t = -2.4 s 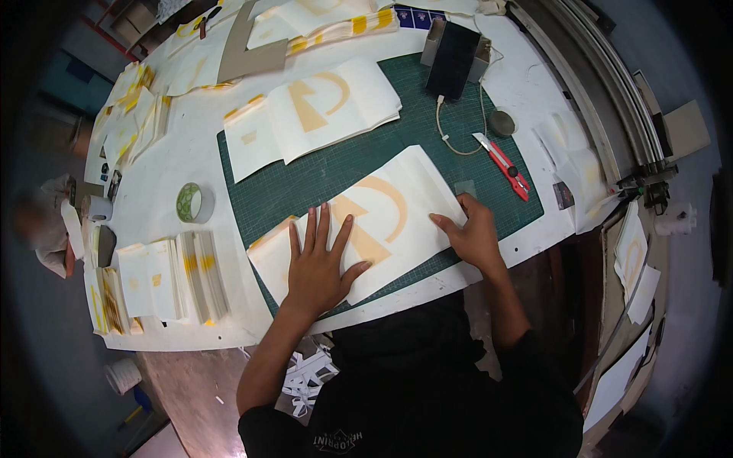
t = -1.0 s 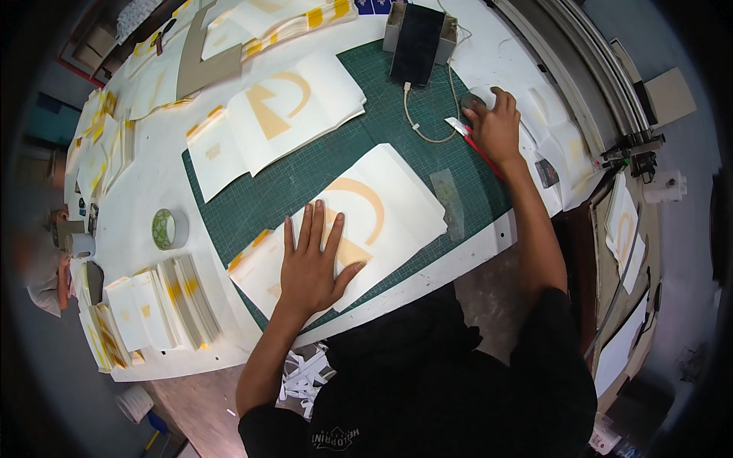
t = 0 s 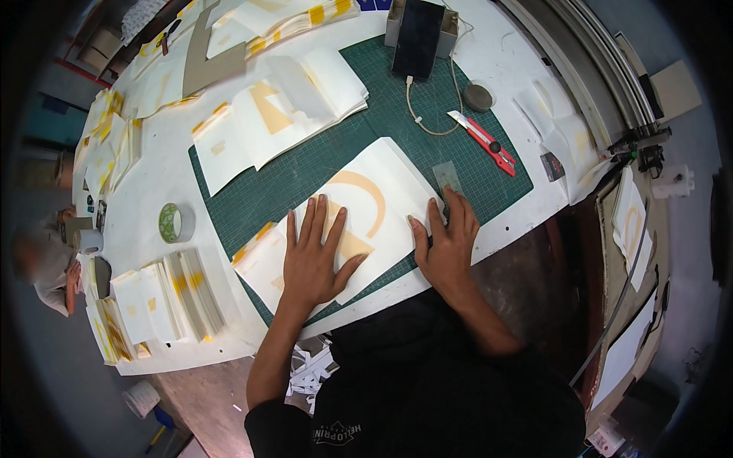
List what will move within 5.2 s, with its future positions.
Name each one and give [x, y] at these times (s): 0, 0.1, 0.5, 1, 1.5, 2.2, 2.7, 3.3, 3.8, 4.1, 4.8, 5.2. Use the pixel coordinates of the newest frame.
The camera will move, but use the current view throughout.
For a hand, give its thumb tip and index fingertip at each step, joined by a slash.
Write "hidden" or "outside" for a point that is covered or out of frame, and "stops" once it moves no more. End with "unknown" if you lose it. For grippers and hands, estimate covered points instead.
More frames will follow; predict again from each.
left hand: [362, 254]/[341, 210] [362, 254]/[341, 209] [360, 253]/[342, 214] [331, 248]/[326, 220] [338, 256]/[324, 248] [339, 258]/[325, 248] [335, 258]/[325, 247] [332, 267]/[314, 255] [344, 275]/[333, 266] [340, 267]/[333, 261] [338, 260]/[327, 252] [359, 303]/[343, 251]
right hand: [415, 223]/[433, 203] [414, 223]/[429, 205] [381, 277]/[389, 239] [369, 266]/[373, 250] [416, 218]/[435, 198] [413, 216]/[429, 204] [374, 271]/[379, 237] [395, 231]/[413, 202] [398, 246]/[403, 227] [413, 218]/[430, 197] [423, 219]/[436, 213] [428, 215]/[435, 201]

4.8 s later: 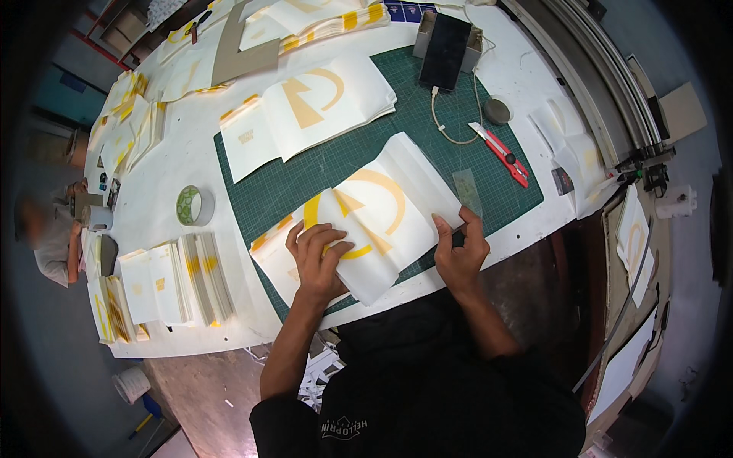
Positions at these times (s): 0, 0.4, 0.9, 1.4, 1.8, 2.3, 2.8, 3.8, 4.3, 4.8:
left hand: [356, 255]/[347, 246] [375, 296]/[363, 245] [340, 237]/[314, 206] [345, 245]/[343, 213] [345, 252]/[347, 225] [345, 244]/[344, 240] [345, 252]/[344, 250] [355, 254]/[345, 245] [349, 250]/[341, 251] [346, 260]/[363, 236]
right hand: [440, 221]/[453, 216] [445, 217]/[453, 205] [399, 264]/[395, 246] [387, 252]/[395, 228] [372, 273]/[373, 253] [428, 224]/[440, 204] [405, 240]/[420, 213] [432, 219]/[447, 202] [409, 237]/[424, 211] [413, 236]/[425, 218]

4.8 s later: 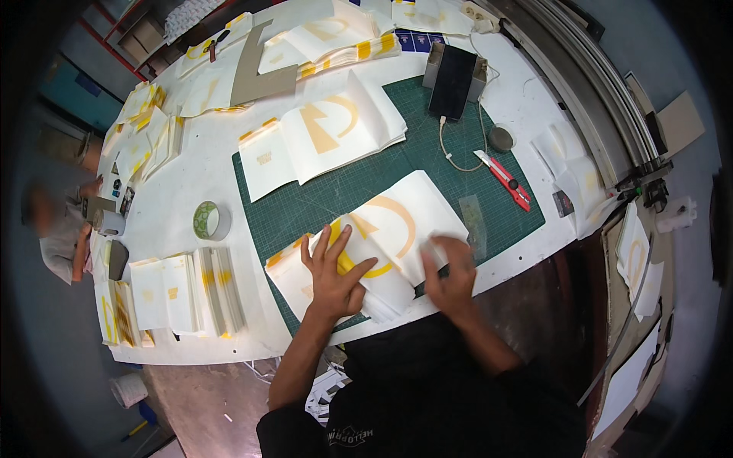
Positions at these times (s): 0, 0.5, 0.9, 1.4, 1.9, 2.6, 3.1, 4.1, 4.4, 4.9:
left hand: [357, 280]/[374, 258] [373, 279]/[362, 265] [373, 276]/[363, 266] unknown
right hand: [421, 258]/[432, 241] [414, 267]/[430, 245] [447, 245]/[452, 233] [426, 270]/[421, 261] [387, 301]/[389, 278] [413, 277]/[422, 259] [407, 259]/[423, 237] [426, 260]/[435, 252] [409, 263]/[420, 253] [433, 248]/[451, 233]

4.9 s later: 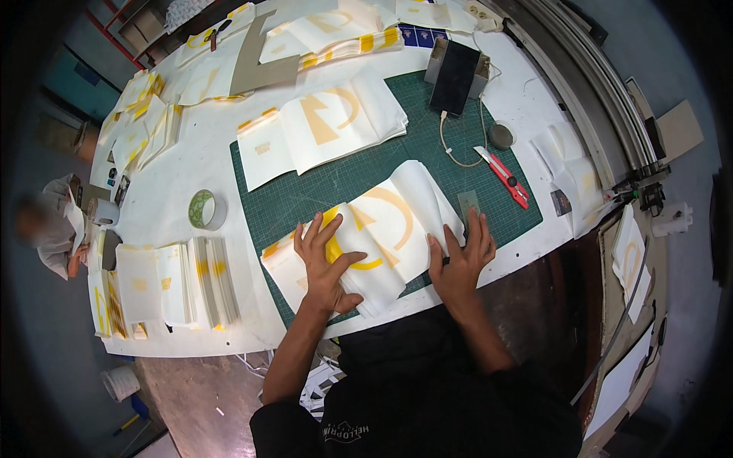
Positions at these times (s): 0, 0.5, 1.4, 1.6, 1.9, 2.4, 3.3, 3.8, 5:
left hand: [366, 283]/[365, 256] [368, 273]/[362, 258] [365, 270]/[366, 252] [364, 270]/[377, 245] [363, 270]/[376, 239] [358, 268]/[370, 238] [363, 275]/[354, 265] [358, 268]/[364, 250] [371, 278]/[364, 258]
right hand: [431, 242]/[449, 228] [430, 248]/[442, 234] [409, 257]/[414, 248] [394, 285]/[397, 275] [404, 269]/[409, 259] [409, 265]/[413, 251] [402, 267]/[416, 240] [399, 273]/[404, 257] [452, 230]/[473, 210]

